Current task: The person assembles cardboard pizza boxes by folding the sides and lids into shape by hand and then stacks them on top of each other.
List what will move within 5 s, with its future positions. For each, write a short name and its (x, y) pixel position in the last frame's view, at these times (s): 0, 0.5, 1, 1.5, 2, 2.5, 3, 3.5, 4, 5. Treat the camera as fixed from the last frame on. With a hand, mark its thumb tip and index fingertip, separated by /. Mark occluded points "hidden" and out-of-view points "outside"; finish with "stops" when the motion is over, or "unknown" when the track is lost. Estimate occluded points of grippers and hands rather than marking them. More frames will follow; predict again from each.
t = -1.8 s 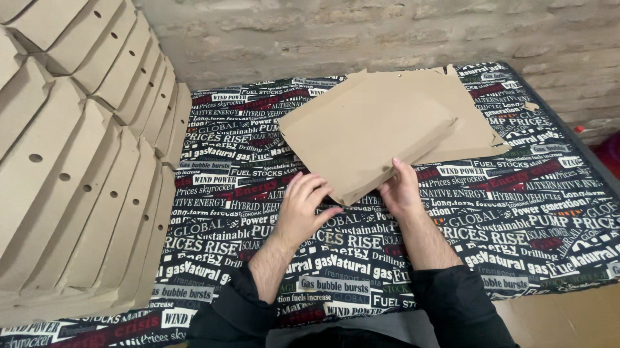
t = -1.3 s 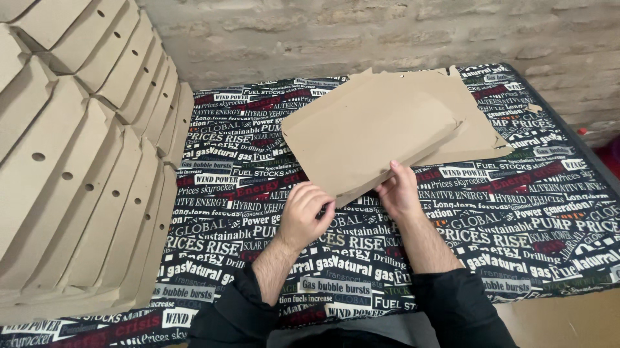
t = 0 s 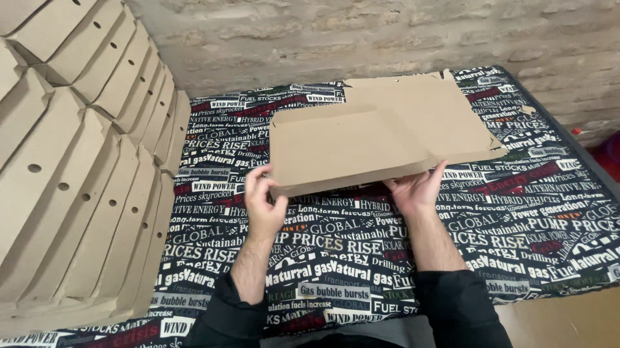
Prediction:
cardboard pizza box base: (349, 147) (345, 164) (354, 140) (360, 137) (354, 140) (347, 138) (287, 171) (259, 164) stops
cardboard pizza box lid: (424, 115) (424, 115) (424, 115) (424, 115) (424, 115) (424, 115) (424, 115) (424, 115) (412, 122) (405, 114)
left hand: (284, 196)/(282, 190) (262, 192)/(257, 189) (318, 198)/(312, 177) (335, 213)/(331, 212) (336, 213)/(333, 213) (338, 213)/(337, 213) (350, 224)/(343, 224) (316, 213)/(309, 210) (316, 213)/(310, 211) (319, 208)/(311, 190)
right hand: (449, 159)/(412, 149) (422, 159)/(399, 162) (402, 160)/(399, 162) (402, 161)/(407, 161) (394, 163)/(399, 160) (386, 164)/(389, 162) (370, 169)/(362, 166) (400, 169)/(399, 161) (410, 172)/(418, 164) (427, 146)/(427, 143)

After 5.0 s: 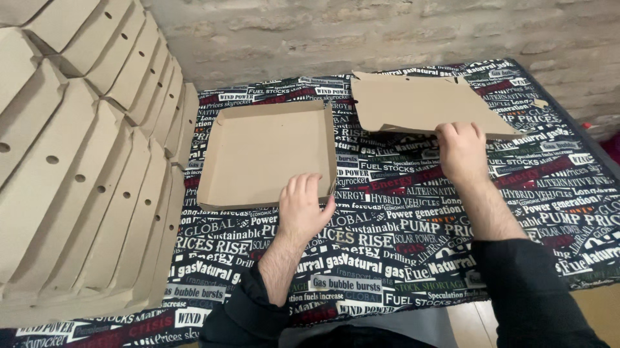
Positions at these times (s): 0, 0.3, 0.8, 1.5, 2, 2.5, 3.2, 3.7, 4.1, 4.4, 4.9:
cardboard pizza box lid: (426, 104) (430, 147) (452, 150) (451, 152) (452, 151) (452, 152) (447, 141) (410, 132) (429, 127) (418, 130) (420, 127)
left hand: (330, 201)/(322, 182) (352, 198)/(347, 180) (358, 195)/(356, 190) (362, 193)/(360, 191) (365, 199)/(364, 197) (367, 200)/(364, 191) (326, 185)/(319, 178) (302, 175)/(299, 157) (373, 209)/(367, 180) (362, 202)/(359, 196) (358, 198)/(357, 195)
right hand: (438, 139)/(438, 136) (431, 172)/(435, 171) (432, 178)/(436, 178) (418, 183)/(424, 183) (409, 186)/(417, 185) (404, 197)/(409, 192) (431, 160)/(429, 151) (459, 126)/(450, 127) (435, 153)/(438, 150) (432, 153)/(432, 150) (426, 158)/(428, 154)

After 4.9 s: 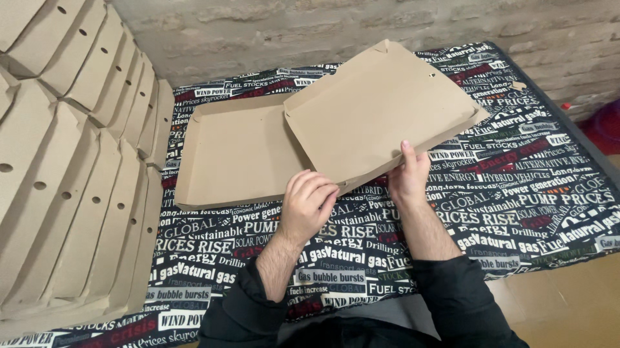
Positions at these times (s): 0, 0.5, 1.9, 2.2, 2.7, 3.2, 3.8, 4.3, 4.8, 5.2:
cardboard pizza box lid: (380, 116) (378, 115) (364, 116) (365, 118) (373, 117) (366, 113) (365, 117) (361, 132) (360, 139) (373, 110)
left hand: (338, 190)/(337, 187) (341, 191)/(335, 180) (340, 193)/(333, 168) (346, 195)/(347, 189) (340, 194)/(342, 191) (339, 190)/(339, 188) (343, 193)/(338, 178) (294, 183)/(296, 178) (276, 179)/(272, 166) (357, 203)/(348, 183)
right hand: (407, 146)/(410, 142) (402, 147)/(405, 142) (398, 145)/(396, 135) (383, 150)/(390, 142) (393, 146)/(398, 141) (377, 153)/(386, 144) (374, 151)/(385, 139) (461, 140)/(418, 124) (421, 139)/(406, 143) (417, 138)/(411, 135)

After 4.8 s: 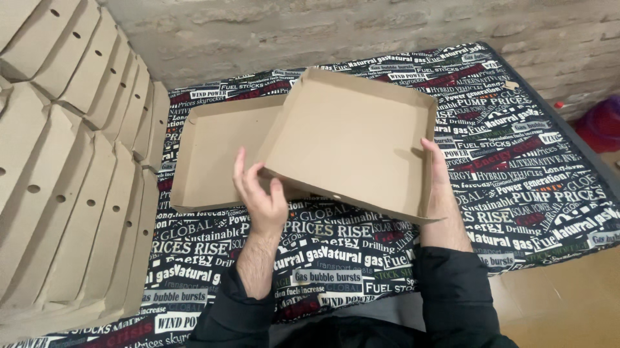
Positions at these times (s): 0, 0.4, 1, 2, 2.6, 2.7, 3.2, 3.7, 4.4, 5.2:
cardboard pizza box base: (236, 152) (236, 152) (236, 152) (236, 152) (248, 152) (248, 152) (252, 151) (249, 154) hidden hidden
cardboard pizza box lid: (356, 140) (369, 111) (361, 109) (369, 112) (399, 65) (386, 62) (310, 54) (223, 108) (243, 150) (248, 145)
left hand: (272, 181)/(268, 168) (354, 204)/(344, 184) (345, 198)/(342, 196) (319, 204)/(313, 191) (206, 210)/(189, 205) (208, 211)/(192, 207) (215, 215)/(202, 211) (213, 214)/(201, 211) (210, 216)/(163, 193) (214, 215)/(202, 194)
right hand: (416, 140)/(402, 143) (412, 139)/(407, 136) (398, 145)/(401, 137) (408, 143)/(406, 139) (419, 97)/(421, 97) (405, 92)/(408, 86) (329, 79)/(337, 56) (239, 116)/(230, 88) (249, 194)/(230, 177) (297, 190)/(287, 153)

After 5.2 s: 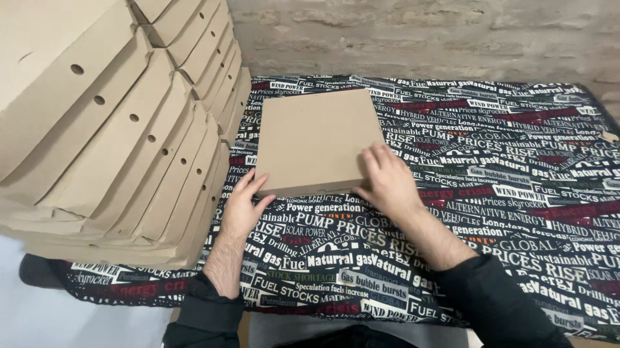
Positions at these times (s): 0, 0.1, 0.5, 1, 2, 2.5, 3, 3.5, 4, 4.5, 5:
cardboard pizza box lid: (320, 139) (319, 140) (318, 140) (316, 140) (330, 96) outside outside outside outside stops
left hand: (273, 198)/(267, 175) (273, 198)/(267, 175) (276, 199)/(266, 175) (277, 194)/(256, 167) (275, 155)/(259, 144) outside outside outside (61, 165)/outside (359, 213)/(357, 201) (366, 237)/(358, 180)
right hand: (355, 192)/(356, 155) (361, 191)/(379, 149) (370, 185)/(382, 164) (368, 186)/(374, 159) (426, 164)/(411, 158) (398, 165)/(389, 175) (394, 168)/(386, 180) (391, 169)/(384, 180) (402, 178)/(395, 185) (382, 209)/(382, 205) (366, 227)/(372, 183)

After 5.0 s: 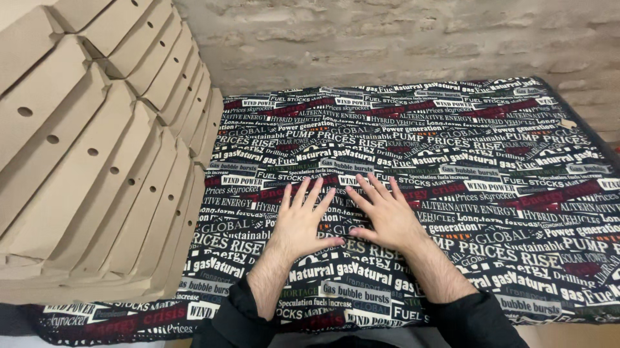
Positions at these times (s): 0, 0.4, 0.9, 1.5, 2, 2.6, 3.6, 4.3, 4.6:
cardboard pizza box lid: (15, 29) (15, 29) (15, 29) (15, 29) (15, 29) (15, 29) outside outside outside
left hand: (346, 245)/(334, 190) (345, 244)/(332, 189) (235, 193)/(280, 166) (241, 192)/(285, 168) (337, 235)/(322, 188) (328, 222)/(316, 194) outside outside outside
right hand: (346, 235)/(348, 191) (346, 235)/(347, 190) (441, 174)/(394, 158) (436, 179)/(386, 161) (342, 228)/(343, 190) (346, 220)/(347, 197) (349, 222)/(348, 207) (353, 219)/(350, 209) (355, 218)/(351, 207)

